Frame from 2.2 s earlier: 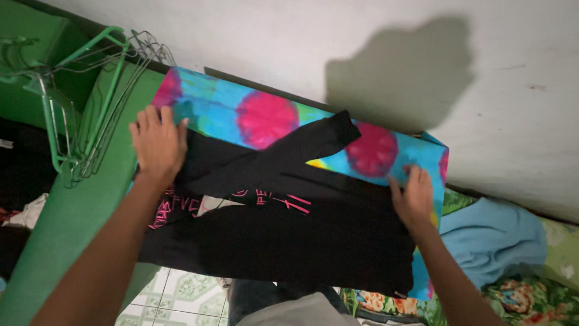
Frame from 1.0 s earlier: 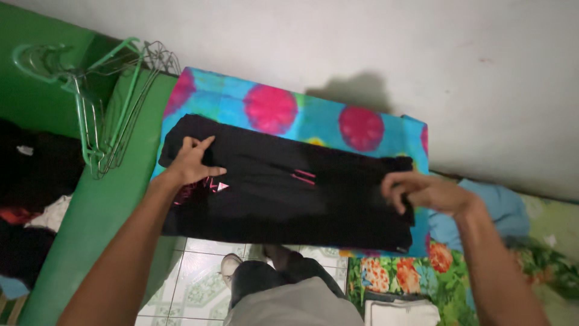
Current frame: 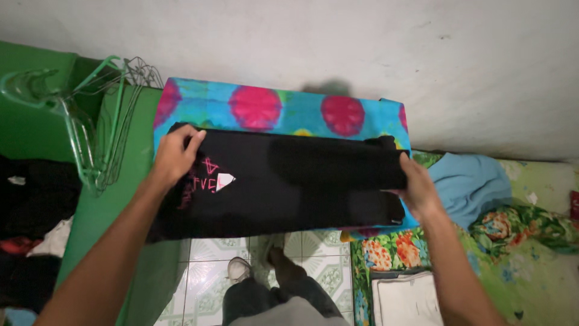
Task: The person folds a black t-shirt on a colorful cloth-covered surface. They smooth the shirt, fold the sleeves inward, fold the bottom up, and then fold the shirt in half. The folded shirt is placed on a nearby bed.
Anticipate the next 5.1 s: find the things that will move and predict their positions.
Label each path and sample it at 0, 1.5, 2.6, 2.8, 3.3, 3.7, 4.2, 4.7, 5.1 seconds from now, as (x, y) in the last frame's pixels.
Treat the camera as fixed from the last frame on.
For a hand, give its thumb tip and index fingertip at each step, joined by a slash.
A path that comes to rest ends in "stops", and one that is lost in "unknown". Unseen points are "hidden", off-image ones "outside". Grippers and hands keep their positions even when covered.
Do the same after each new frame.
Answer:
black long-sleeved t-shirt with pink print: (280, 184) (273, 182) (248, 185) (249, 185) (259, 189) (261, 187) (265, 185) (257, 188) (255, 188)
left hand: (203, 133)/(197, 138) (192, 146)/(174, 123) (124, 170)/(118, 164) (136, 162)/(125, 142) (190, 161)/(182, 134) (257, 171)/(251, 142) (258, 169)/(247, 144) (259, 149)/(256, 133) (260, 149)/(257, 132)
right hand: (403, 154)/(385, 156) (320, 164)/(326, 142) (243, 184)/(242, 161) (237, 179)/(240, 155) (284, 189)/(294, 165) (285, 183)/(296, 158) (357, 167)/(367, 148) (367, 143)/(370, 142) (380, 131)/(387, 141)

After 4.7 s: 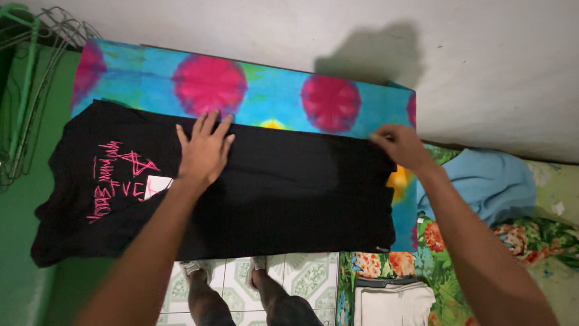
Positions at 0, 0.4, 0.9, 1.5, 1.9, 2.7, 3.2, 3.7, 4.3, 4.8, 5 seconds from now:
black long-sleeved t-shirt with pink print: (226, 188) (225, 187) (225, 185) (220, 186) (222, 184) (235, 187) (238, 188) (239, 194) (248, 193) (218, 198) (222, 201)
left hand: (231, 138)/(228, 117) (232, 138)/(230, 116) (233, 137)/(230, 116) (275, 161)/(271, 132) (211, 171)/(199, 141) (81, 225)/(63, 188) (216, 196)/(206, 163) (99, 202)/(77, 184) (75, 210)/(66, 200) (63, 218)/(77, 220) (57, 170)/(70, 178)
right hand: (373, 137)/(377, 136) (392, 122)/(399, 135) (369, 136)/(374, 138) (287, 178)/(299, 149) (336, 171)/(351, 144) (328, 208)/(342, 180) (375, 223)/(380, 226) (300, 195)/(305, 173) (177, 224)/(202, 197) (65, 256)/(50, 221) (68, 239)/(71, 217)

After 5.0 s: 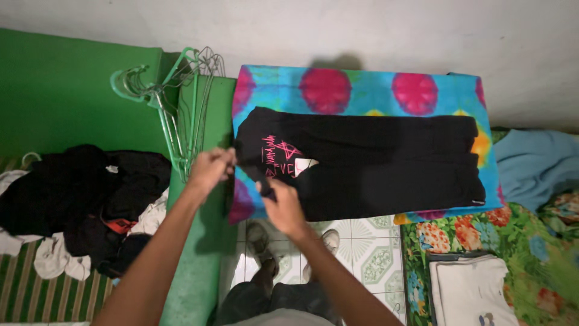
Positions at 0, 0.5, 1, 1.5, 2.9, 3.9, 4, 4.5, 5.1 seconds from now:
black long-sleeved t-shirt with pink print: (357, 165) (380, 166) (397, 155) (434, 164) (408, 165) (434, 158) (448, 151) (502, 126) (356, 136)
left hand: (233, 153)/(233, 161) (276, 122)/(261, 121) (302, 95)/(305, 95) (440, 66)/(428, 85) (443, 123)/(438, 110) (461, 119)/(452, 105) (466, 108)/(453, 102) (472, 83)/(453, 86) (323, 160)/(309, 149)
right hand: (263, 194)/(261, 180) (315, 181)/(318, 182) (378, 175)/(367, 178) (504, 184)/(482, 174) (455, 193)/(457, 197) (487, 184)/(481, 175) (503, 176)/(494, 165) outside (394, 167)/(404, 157)

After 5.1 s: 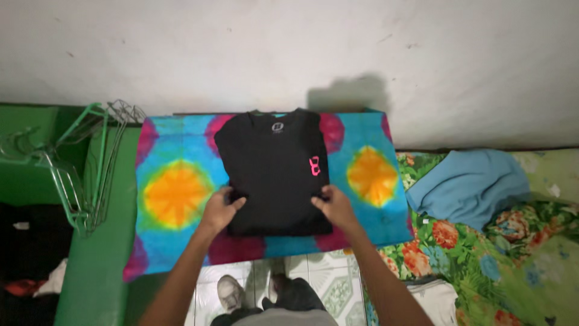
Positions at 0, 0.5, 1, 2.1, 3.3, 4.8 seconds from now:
left hand: (243, 201)/(232, 190) (239, 203)/(232, 205) (231, 205)/(233, 211) (226, 128)/(222, 128) (223, 126)/(231, 134) (223, 199)/(217, 215)
right hand: (314, 201)/(326, 190) (322, 195)/(325, 195) (322, 211)/(325, 211) (311, 131)/(310, 137) (316, 126)/(308, 128) (316, 194)/(319, 195)

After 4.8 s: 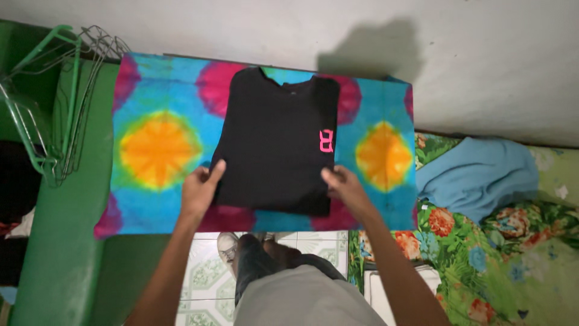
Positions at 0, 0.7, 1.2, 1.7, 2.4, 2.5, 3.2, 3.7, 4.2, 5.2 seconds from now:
black long-sleeved t-shirt with pink print: (278, 143) (278, 146) (281, 146) (281, 145) (284, 155) (282, 151) (276, 147) stops
left hand: (221, 167)/(211, 184) (219, 182)/(214, 191) (211, 179)/(206, 190) (222, 187)/(215, 188) (220, 198)/(218, 200) (221, 177)/(218, 177) (223, 85)/(217, 98) (229, 73)/(225, 84) (230, 78)/(224, 84) (243, 70)/(235, 75)
right hand: (329, 173)/(330, 175) (321, 191)/(326, 189) (341, 189)/(340, 193) (327, 203)/(331, 196) (338, 208)/(338, 216) (339, 190)/(337, 196) (344, 99)/(339, 108) (340, 84)/(338, 94) (336, 86)/(332, 98) (338, 79)/(338, 102)

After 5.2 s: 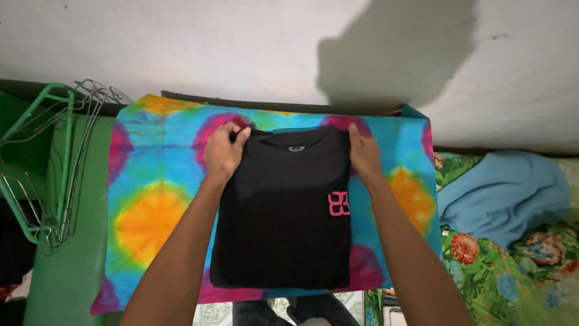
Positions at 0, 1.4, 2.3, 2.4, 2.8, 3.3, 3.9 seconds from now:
black long-sleeved t-shirt with pink print: (284, 208) (284, 214) (289, 215) (290, 219) (293, 220) (291, 216) (284, 211)
left hand: (248, 130)/(238, 135) (240, 237)/(219, 210) (221, 267)/(217, 275) (224, 270)/(221, 276) (223, 274)/(220, 287) (222, 276)/(224, 282) (234, 145)/(235, 142)
right hand: (352, 127)/(352, 149) (300, 242)/(315, 211) (353, 264)/(360, 261) (362, 268)/(369, 264) (376, 270)/(369, 276) (360, 287)/(358, 286) (344, 158)/(342, 154)

